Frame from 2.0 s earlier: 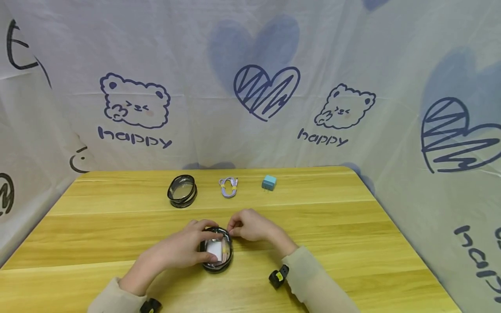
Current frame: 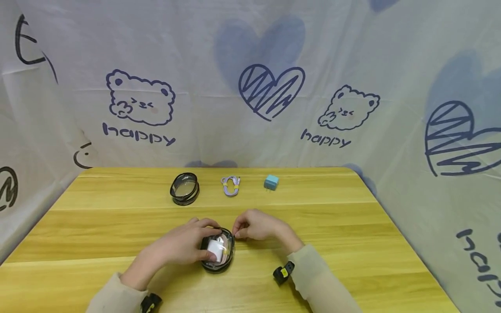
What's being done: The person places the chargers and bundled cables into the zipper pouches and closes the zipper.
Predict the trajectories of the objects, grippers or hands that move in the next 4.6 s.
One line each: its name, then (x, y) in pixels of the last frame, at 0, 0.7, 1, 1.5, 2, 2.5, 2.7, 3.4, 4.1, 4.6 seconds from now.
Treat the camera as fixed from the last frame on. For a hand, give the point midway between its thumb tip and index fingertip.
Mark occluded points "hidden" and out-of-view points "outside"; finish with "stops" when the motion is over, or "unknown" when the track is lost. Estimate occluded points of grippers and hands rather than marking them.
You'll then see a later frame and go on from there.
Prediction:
black-rimmed clear zipper pouch with white charger and cable: (218, 250) (219, 247) (219, 247) (218, 247) (199, 241) (176, 237) stops
black-rimmed clear zipper pouch: (185, 189) (185, 189) (185, 189) (185, 189) (185, 189) (185, 189) (185, 189) (185, 189) (189, 190) (204, 201)
left hand: (219, 240) (219, 241) (219, 241) (217, 242) (200, 236) (178, 236) (176, 234) (176, 184) (187, 189) (200, 197)
right hand: (234, 232) (233, 236) (227, 238) (224, 239) (207, 236) (185, 231) (184, 229) (198, 185) (198, 186) (212, 197)

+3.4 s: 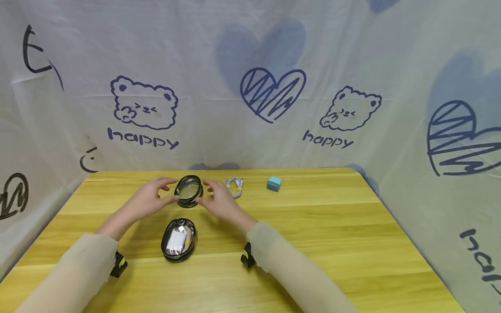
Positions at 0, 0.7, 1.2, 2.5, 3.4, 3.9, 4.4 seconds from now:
black-rimmed clear zipper pouch: (189, 191) (193, 192) (207, 203) (239, 231) stops
left hand: (180, 187) (190, 191) (204, 199) (240, 224) stops
right hand: (201, 187) (202, 188) (215, 199) (247, 226) (240, 191) (234, 185) (231, 188)

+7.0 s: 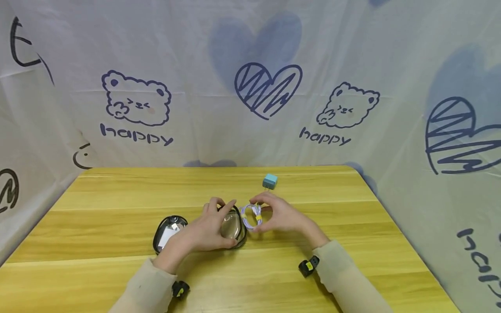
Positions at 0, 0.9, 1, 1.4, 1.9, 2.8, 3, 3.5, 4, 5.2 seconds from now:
coiled lavender cable: (251, 217) (251, 223) (251, 223) (250, 225) (247, 228) stops
right hand: (250, 213) (249, 219) (249, 219) (249, 221) (241, 223) (244, 224) (245, 226) (246, 227) (248, 230) (247, 231)

